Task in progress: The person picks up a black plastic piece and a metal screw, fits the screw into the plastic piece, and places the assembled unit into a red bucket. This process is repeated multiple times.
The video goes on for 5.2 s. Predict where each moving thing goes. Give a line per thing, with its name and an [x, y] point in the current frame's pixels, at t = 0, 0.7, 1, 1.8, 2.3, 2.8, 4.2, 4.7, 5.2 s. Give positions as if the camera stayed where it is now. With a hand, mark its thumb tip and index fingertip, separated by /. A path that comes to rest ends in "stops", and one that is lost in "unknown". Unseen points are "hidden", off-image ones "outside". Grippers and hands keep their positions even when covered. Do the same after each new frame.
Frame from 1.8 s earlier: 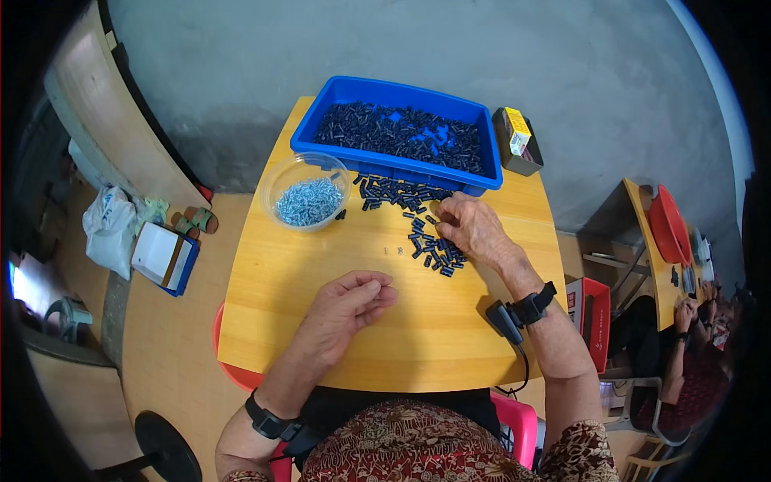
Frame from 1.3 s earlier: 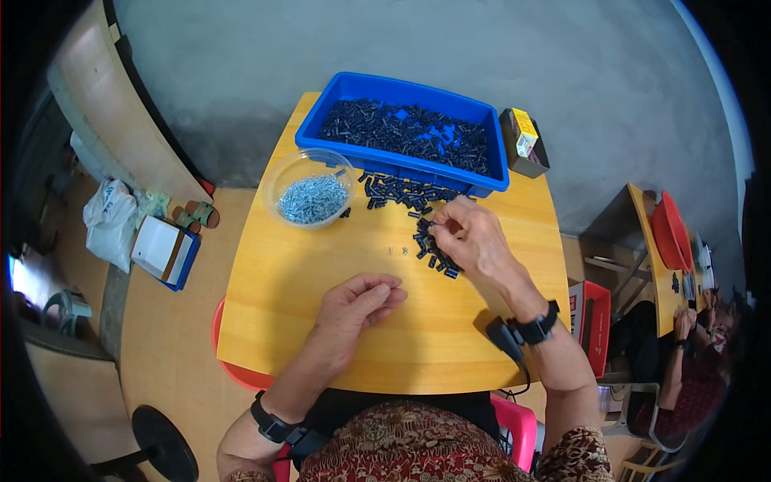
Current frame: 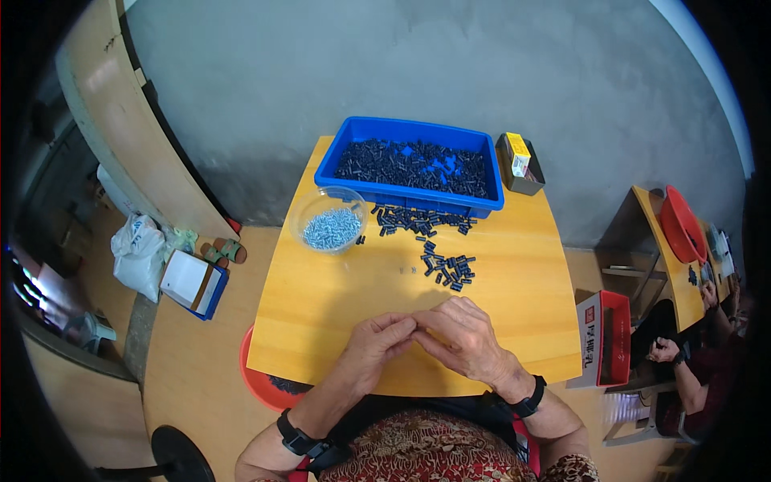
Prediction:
black plastic socket piece: hidden [402, 319] [381, 304] [386, 306] [405, 316] [408, 321] hidden hidden hidden
small metal screw: [400, 270] [400, 270] [400, 270] [406, 294] [411, 312] [408, 316] hidden hidden hidden
left hand: [409, 322]/[418, 316] [398, 322]/[405, 316] [379, 309]/[382, 304] [384, 311]/[387, 305] [403, 325]/[404, 314] [405, 326]/[406, 318] [399, 326]/[407, 321] stops
right hand: [425, 335]/[418, 315] [417, 325]/[412, 308] [417, 266]/[412, 259] [405, 275]/[403, 270] [417, 305]/[416, 300] [415, 321]/[416, 318] [411, 334]/[407, 317] [410, 336]/[411, 321] [407, 335]/[405, 316]

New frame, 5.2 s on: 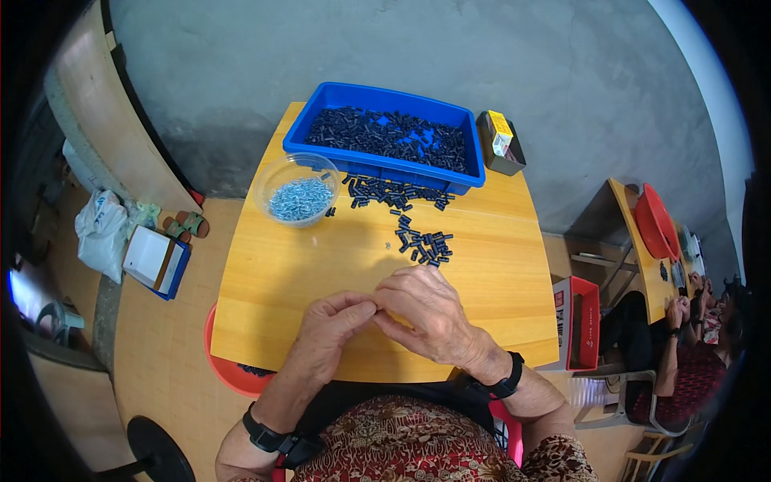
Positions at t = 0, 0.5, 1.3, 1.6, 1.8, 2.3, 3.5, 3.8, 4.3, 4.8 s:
left hand: [369, 307]/[377, 303] [363, 303]/[369, 297] [352, 295]/[357, 290] stops
right hand: [383, 318]/[382, 298] [379, 315]/[373, 294] [386, 246]/[395, 202] [388, 262]/[394, 214] [397, 263]/[400, 217] [385, 229]/[388, 190] [408, 216]/[409, 198] [398, 204]/[402, 189] stops

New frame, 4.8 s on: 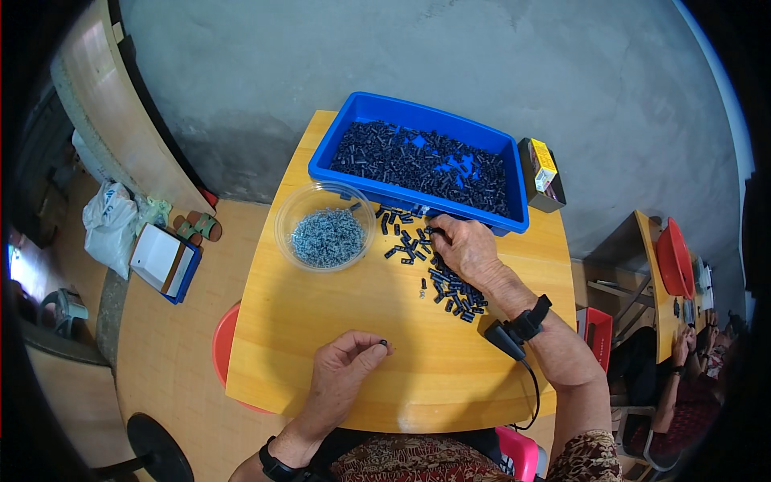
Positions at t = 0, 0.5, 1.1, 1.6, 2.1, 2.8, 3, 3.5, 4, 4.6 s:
black plastic socket piece: [384, 343] [383, 342] [390, 340] [399, 350] [402, 352] [419, 362] [423, 366] stops
narrow black plastic piece: [429, 230] [427, 239] [407, 349] [413, 363] [416, 363] [433, 360] [435, 363] [433, 370] [427, 370] [428, 365]
left hand: [383, 349]/[386, 344] [382, 348]/[386, 343] [388, 347]/[391, 337] [402, 362]/[398, 348] [404, 363]/[400, 351] [413, 372]/[418, 359] [417, 376]/[423, 363] [422, 378]/[426, 368] [422, 378]/[426, 370] [419, 371]/[431, 370]
right hand: [437, 236]/[434, 227] [433, 243]/[436, 238] [413, 356]/[417, 347] [415, 372]/[420, 361] [422, 371]/[424, 362] [444, 365]/[446, 362] [446, 367]/[448, 364] [442, 374]/[444, 373] [435, 379]/[443, 380] [426, 377]/[433, 361]

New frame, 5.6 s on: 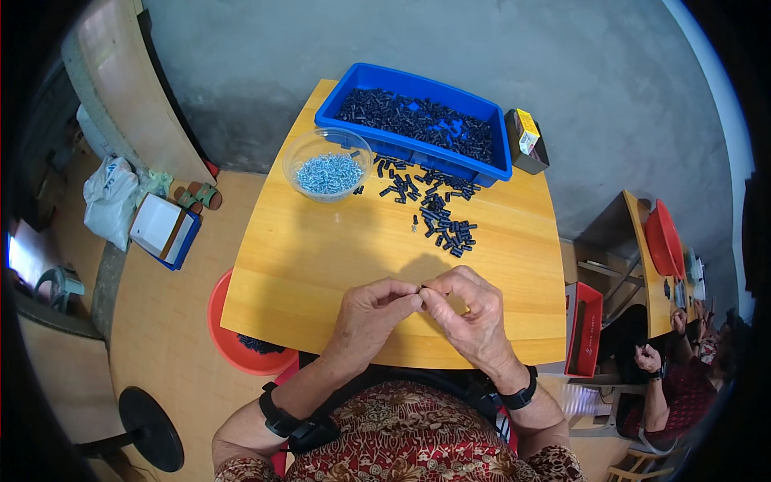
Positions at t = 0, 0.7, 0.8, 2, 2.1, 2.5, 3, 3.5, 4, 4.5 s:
black plastic socket piece: [419, 289] [424, 294] [423, 294] [424, 300] [425, 299] [423, 303] [373, 277] [314, 244] hidden hidden
narrow black plastic piece: [422, 287] [426, 291] [426, 291] [426, 296] [427, 296] [425, 302] [374, 275] [314, 241] hidden hidden
left hand: [416, 300]/[421, 295] [417, 298]/[427, 299] [419, 300]/[428, 300] [417, 298]/[428, 301] [420, 301]/[430, 307] [423, 311]/[432, 314] [416, 313]/[423, 316] [317, 257]/[326, 253] [204, 291]/[206, 288] [204, 277]/[210, 271]
right hand: [427, 299]/[433, 291] [425, 306]/[434, 284] [425, 307]/[433, 286] [424, 310]/[433, 286] [425, 311]/[433, 291] [426, 312]/[434, 305] [420, 317]/[433, 316] [436, 301]/[441, 286] [484, 296]/[486, 285] [492, 314]/[495, 289]

